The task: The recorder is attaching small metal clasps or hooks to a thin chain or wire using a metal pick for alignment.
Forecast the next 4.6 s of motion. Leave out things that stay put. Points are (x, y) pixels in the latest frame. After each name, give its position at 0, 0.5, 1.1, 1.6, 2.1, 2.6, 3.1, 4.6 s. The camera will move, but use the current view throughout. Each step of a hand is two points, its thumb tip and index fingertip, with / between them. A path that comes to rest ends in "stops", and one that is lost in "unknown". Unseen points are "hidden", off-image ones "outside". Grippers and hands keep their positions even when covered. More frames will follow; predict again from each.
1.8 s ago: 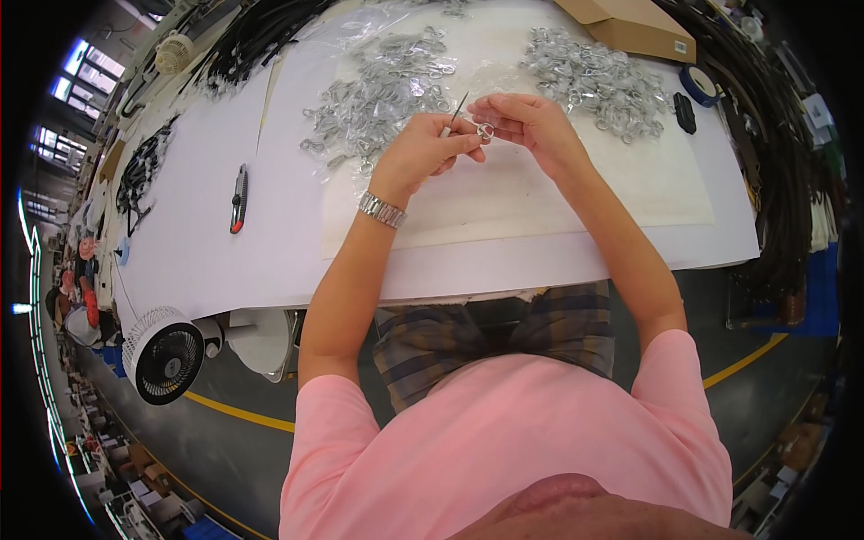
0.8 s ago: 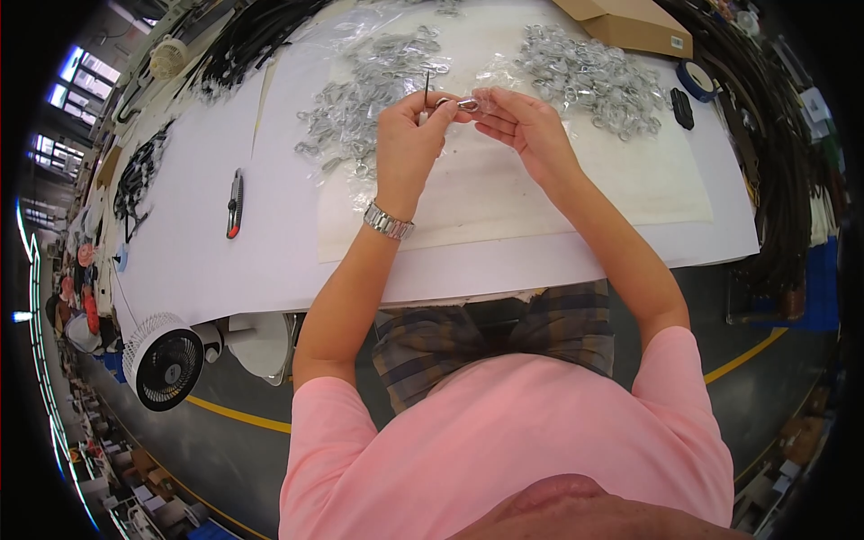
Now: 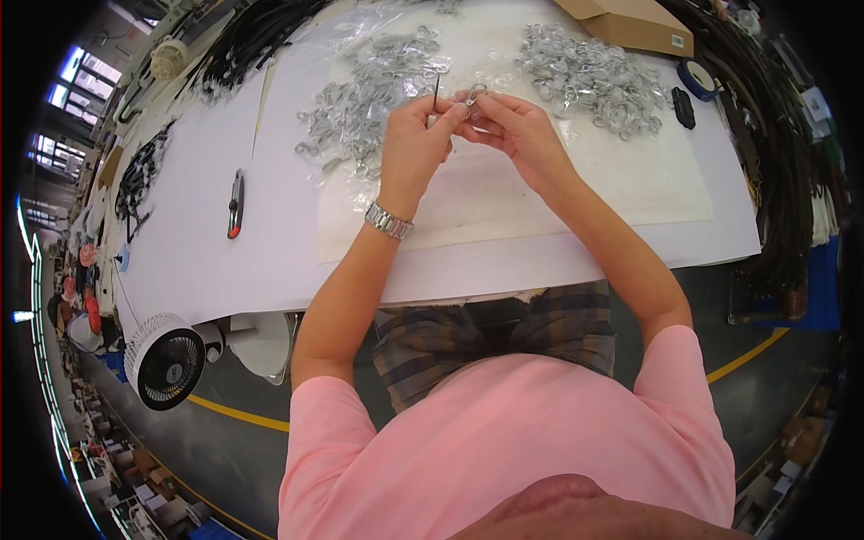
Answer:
metal pick with yellow handle: (433, 107) (430, 99) (438, 109) (452, 100) (462, 113) (436, 95) (411, 87) (437, 104)
silver clasp with clear wrapper: (473, 101) (470, 124) (464, 126) (465, 112) (470, 113) (519, 76) hidden hidden
silver clasp with clear wrapper: hidden hidden hidden hidden hidden hidden (453, 120) (464, 133)
left hand: (465, 105)/(462, 114) (456, 95)/(464, 105) (459, 115)/(463, 116) (451, 108)/(464, 118) (462, 124)/(474, 110) (448, 105)/(456, 101) (422, 86)/(435, 93) (458, 106)/(452, 118)
right hand: (486, 95)/(466, 97) (478, 110)/(461, 123) (468, 133)/(469, 140) (476, 112)/(478, 136) (480, 111)/(479, 133) (524, 63)/(507, 74) (462, 122)/(463, 108) (463, 135)/(468, 146)

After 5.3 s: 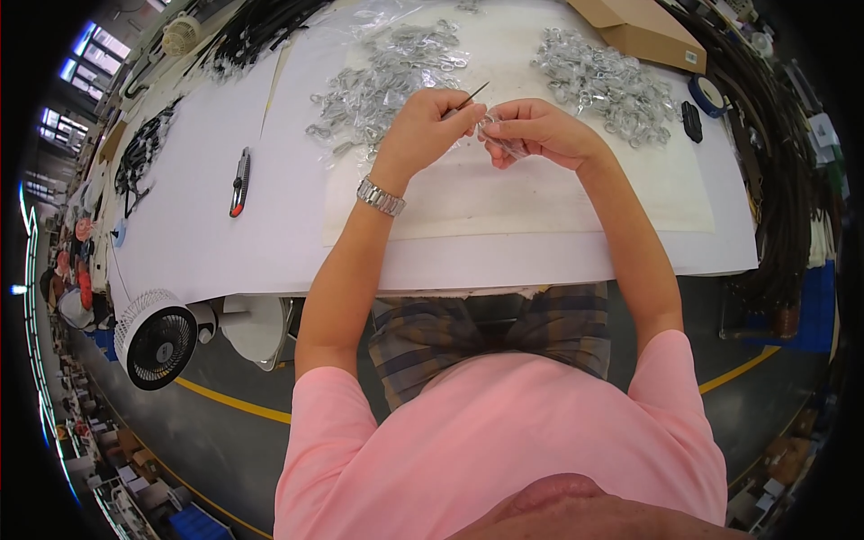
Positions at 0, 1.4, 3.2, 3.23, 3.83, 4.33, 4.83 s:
metal pick with yellow handle: (463, 103) (455, 98) (446, 92) (448, 91) (450, 88) (468, 103) (402, 73)
silver clasp with clear wrapper: (491, 132) (484, 101) (485, 130) (485, 128) (476, 97) (481, 101) hidden
left hand: (484, 106)/(466, 128) (487, 110)/(487, 117) (475, 103)/(474, 109) (476, 102)/(475, 107) (450, 85)/(463, 88) (481, 110)/(491, 99) (420, 74)/(436, 76)
right hand: (491, 125)/(489, 139) (516, 81)/(496, 88) (483, 109)/(472, 129) (485, 108)/(473, 128) (495, 102)/(488, 113) (493, 109)/(492, 99) (524, 82)/(525, 60)

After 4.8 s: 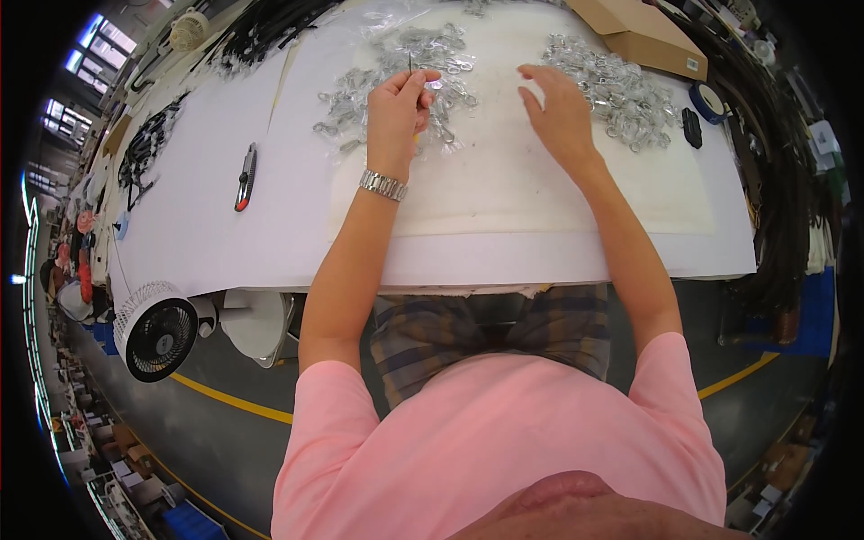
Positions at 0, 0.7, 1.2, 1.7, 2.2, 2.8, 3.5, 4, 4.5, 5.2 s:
metal pick with yellow handle: (410, 73) (443, 85) (441, 89) (458, 102) (460, 101) (433, 91) (446, 94) (448, 92) (443, 90) (414, 86)
silver clasp with clear wrapper: (462, 100) (480, 104) (475, 112) (494, 113) (491, 107) (474, 106) (484, 96) (491, 90) (486, 125) (473, 116)
left hand: (428, 75)/(443, 77) (455, 82)/(453, 85) (468, 87)/(462, 103) (489, 104)/(489, 116) (496, 112)/(497, 121) (473, 89)/(480, 100) (480, 97)/(472, 98) (484, 93)/(477, 103) (477, 99)/(474, 106) (451, 87)/(458, 87)
right hand: (529, 85)/(531, 64) (491, 98)/(490, 104) (493, 104)/(485, 109) (505, 91)/(506, 100) (514, 75)/(502, 81) (523, 82)/(504, 90) (512, 90)/(490, 92) (502, 91)/(479, 92) (489, 110)/(477, 125) (483, 119)/(480, 128)

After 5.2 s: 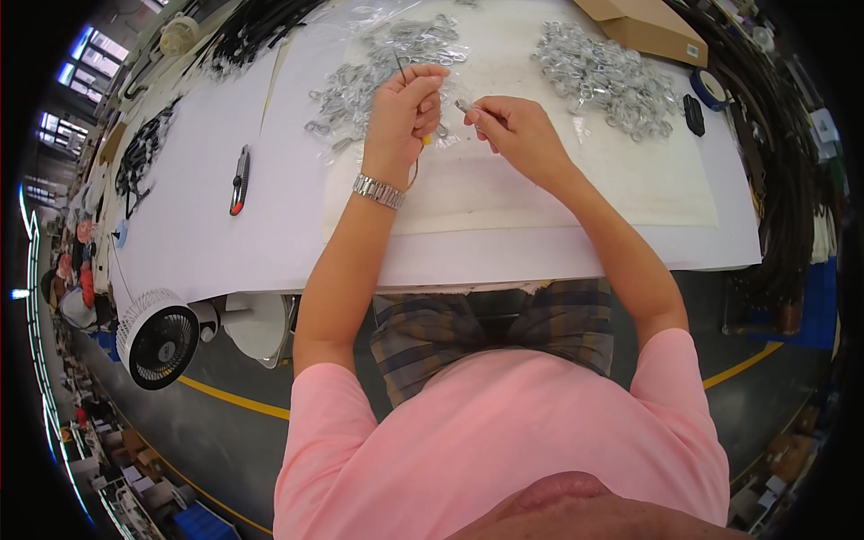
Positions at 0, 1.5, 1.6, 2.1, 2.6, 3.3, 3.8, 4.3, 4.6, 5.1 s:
metal pick with yellow handle: (405, 81) (467, 104) (467, 104) (474, 92) (421, 73) (408, 72) (423, 87) (428, 91) (415, 85) (422, 82)
silver clasp with clear wrapper: (467, 109) (477, 101) (478, 101) (492, 96) hidden hidden hidden hidden hidden hidden
silver clasp with clear wrapper: hidden hidden hidden hidden hidden outside (470, 3) (466, 22) (461, 48) (477, 94)
left hand: (443, 80)/(451, 80) (467, 103)/(481, 100) (467, 105)/(482, 102) (476, 94)/(489, 82) (435, 70)/(449, 77) (423, 66)/(438, 72) (436, 88)/(452, 92) (443, 89)/(456, 95) (431, 81)/(443, 84) (456, 82)/(451, 92)
right hand: (478, 112)/(475, 121) (486, 104)/(484, 123) (486, 105)/(483, 123) (494, 95)/(490, 115) (458, 27)/(466, 9) (441, 101)/(432, 84) (474, 10)/(481, 4) (477, 26)/(472, 24) (463, 46)/(457, 53) (489, 104)/(484, 120)

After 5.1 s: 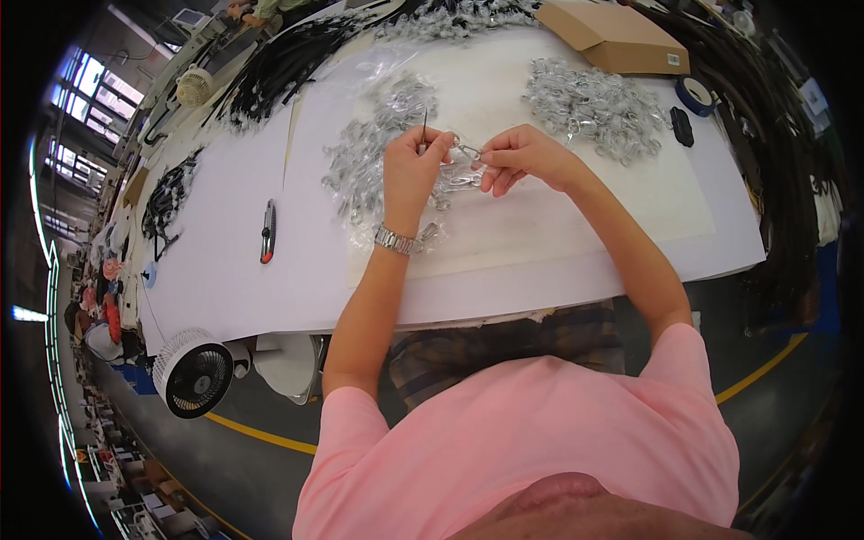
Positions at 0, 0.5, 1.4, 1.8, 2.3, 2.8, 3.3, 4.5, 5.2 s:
metal pick with yellow handle: (423, 138) (462, 141) (464, 143) (469, 155) (440, 139) (438, 144) (450, 152) (425, 141) (480, 146)
silver clasp with clear wrapper: (467, 150) (502, 163) (481, 144) (491, 159) (469, 139) (478, 138) (490, 136) (477, 152) (490, 144)
left hand: (453, 135)/(450, 145) (488, 142)/(479, 154) (490, 141)/(489, 145) (499, 158)/(505, 165) (471, 136)/(477, 141) (474, 137)/(480, 137) (484, 141)/(480, 153) (458, 135)/(460, 130) (483, 152)/(496, 138)
right hand: (485, 153)/(482, 167) (493, 155)/(491, 168) (496, 121)/(481, 134) (517, 110)/(494, 121) (520, 115)/(501, 127) (518, 116)/(500, 125) (502, 134)/(486, 131) (487, 158)/(488, 166) (498, 141)/(490, 150)

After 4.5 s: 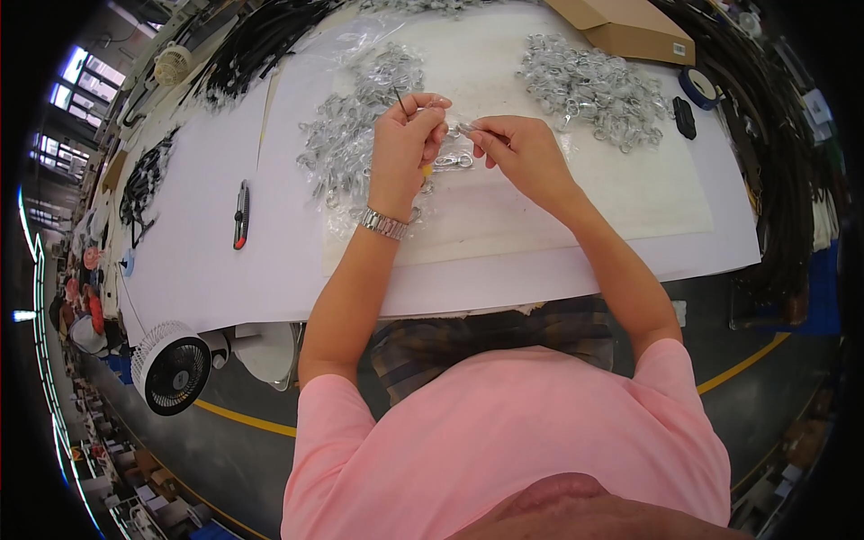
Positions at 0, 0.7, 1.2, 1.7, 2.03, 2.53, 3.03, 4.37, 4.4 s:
metal pick with yellow handle: (408, 116) (468, 123) (466, 120) (406, 99) (423, 108) (435, 119) (445, 121) stops
silver clasp with clear wrapper: (454, 162) hidden hidden (454, 163) (476, 132) (478, 120) (483, 112) (472, 122) (468, 122)
left hand: (444, 110)/(447, 105) (472, 129)/(486, 114) (469, 121)/(481, 125) (420, 94)/(435, 99) (442, 104)/(444, 103) (463, 125)/(461, 133) (473, 121)/(475, 131) stops
right hand: (476, 135)/(476, 144) (489, 118)/(479, 127) (485, 118)/(480, 132) (467, 168)/(467, 154) (484, 142)/(484, 143) (490, 123)/(488, 133) (496, 109)/(494, 114) (515, 106)/(499, 110) (514, 107)/(499, 112)

